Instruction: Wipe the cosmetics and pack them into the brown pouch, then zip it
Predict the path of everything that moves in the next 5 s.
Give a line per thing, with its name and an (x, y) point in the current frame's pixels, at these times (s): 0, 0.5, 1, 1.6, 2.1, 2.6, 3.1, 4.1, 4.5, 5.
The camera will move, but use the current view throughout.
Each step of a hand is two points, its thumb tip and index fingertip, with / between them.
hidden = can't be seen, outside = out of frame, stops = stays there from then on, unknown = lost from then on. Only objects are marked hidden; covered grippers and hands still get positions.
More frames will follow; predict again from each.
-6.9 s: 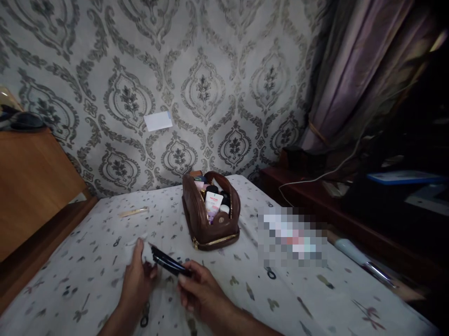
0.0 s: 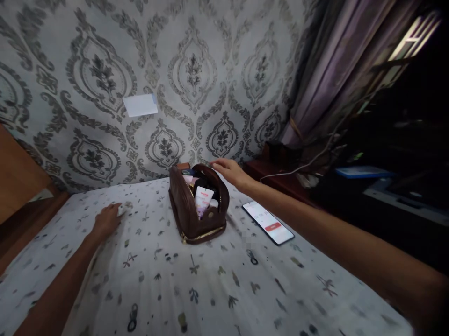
white wipe: (118, 210) (129, 243) (141, 251) (137, 255) (134, 253) (139, 259) (135, 267) (140, 263) (132, 266) (133, 267)
beige cosmetic tube with metallic cap: (131, 227) (145, 246) (160, 253) (155, 238) (158, 255) (156, 266) (152, 273) (156, 276) (148, 270) (149, 272)
left hand: (119, 216)/(120, 206) (139, 228)/(137, 230) (153, 244)/(148, 234) (138, 243)/(139, 241) (134, 241)/(134, 240) (144, 249)/(147, 238) (132, 242)/(145, 247) (151, 256)/(150, 242) (133, 243)/(145, 249) (135, 244)/(141, 256)
right hand: (213, 166)/(207, 167) (162, 250)/(153, 241) (166, 258)/(158, 250) (149, 266)/(150, 258) (155, 253)/(155, 249) (149, 275)/(148, 255) (148, 277)/(147, 264) (149, 274)/(147, 268) (146, 281)/(148, 266) (144, 285)/(149, 268)

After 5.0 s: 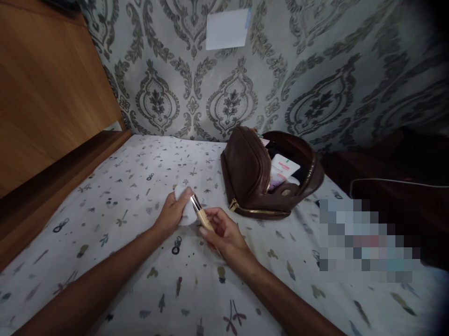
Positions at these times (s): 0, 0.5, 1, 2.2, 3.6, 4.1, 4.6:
white wipe: (187, 207) (195, 217) (192, 217) (172, 192) (188, 209) (175, 198) (195, 226)
beige cosmetic tube with metallic cap: (203, 218) (208, 228) (203, 213) (195, 203) (194, 202) (190, 214) (204, 202)
left hand: (193, 187)/(193, 201) (203, 198)/(211, 201) (206, 204)/(211, 215) (186, 192)/(185, 178) (195, 193)/(200, 194) (179, 180)/(181, 186) (214, 219)/(217, 216)
right hand: (200, 227)/(200, 215) (204, 221)/(197, 223) (209, 215)/(213, 228) (207, 219)/(209, 220) (202, 224)/(201, 229) (199, 228)/(193, 242) (195, 230)/(194, 232)

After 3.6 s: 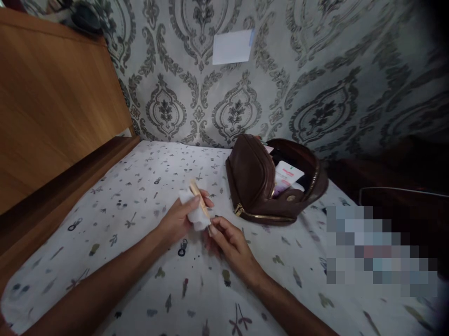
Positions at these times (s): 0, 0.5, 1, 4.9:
white wipe: (196, 211) (183, 201) (202, 228) (245, 204)
beige cosmetic tube with metallic cap: (201, 204) (198, 217) (211, 205) (366, 121)
left hand: (203, 196)/(207, 197) (187, 183)/(189, 190) (221, 221)/(223, 219) (261, 202)/(271, 197)
right hand: (209, 226)/(208, 232) (207, 230)/(200, 244) (202, 232)/(200, 234) (385, 119)/(353, 129)

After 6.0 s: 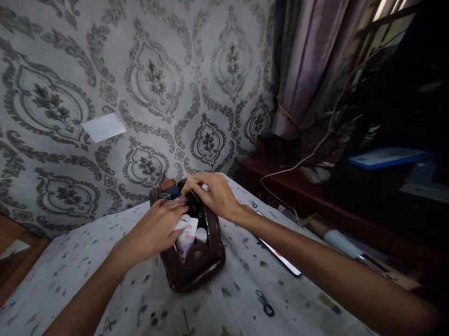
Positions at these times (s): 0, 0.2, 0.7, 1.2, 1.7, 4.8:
white wipe: (181, 223) (179, 224) (178, 224) (181, 224) (126, 229) hidden
beige cosmetic tube with metallic cap: (187, 189) (184, 195) (183, 200) (184, 198) (188, 203) hidden
left hand: (184, 224)/(190, 209) (179, 225)/(187, 212) (179, 226)/(187, 213) (182, 226)/(188, 212) (134, 219)/(135, 216) (164, 171)/(165, 174)
right hand: (189, 181)/(185, 194) (187, 191)/(182, 197) (189, 211)/(189, 211) (190, 205)/(185, 206) (193, 196)/(192, 185) (177, 201)/(174, 191)

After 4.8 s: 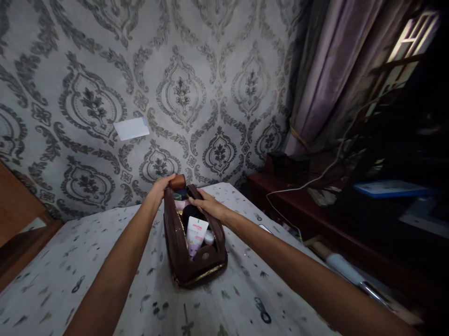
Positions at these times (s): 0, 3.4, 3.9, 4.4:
brown zippered pouch: (194, 236) (201, 227) (189, 235) (192, 237)
left hand: (178, 174)/(178, 176) (102, 235)/(99, 227) (152, 201)/(157, 195) (175, 185)/(173, 188)
right hand: (190, 202)/(186, 192) (182, 194)/(180, 190) (184, 204)/(180, 193) (193, 224)/(189, 198)

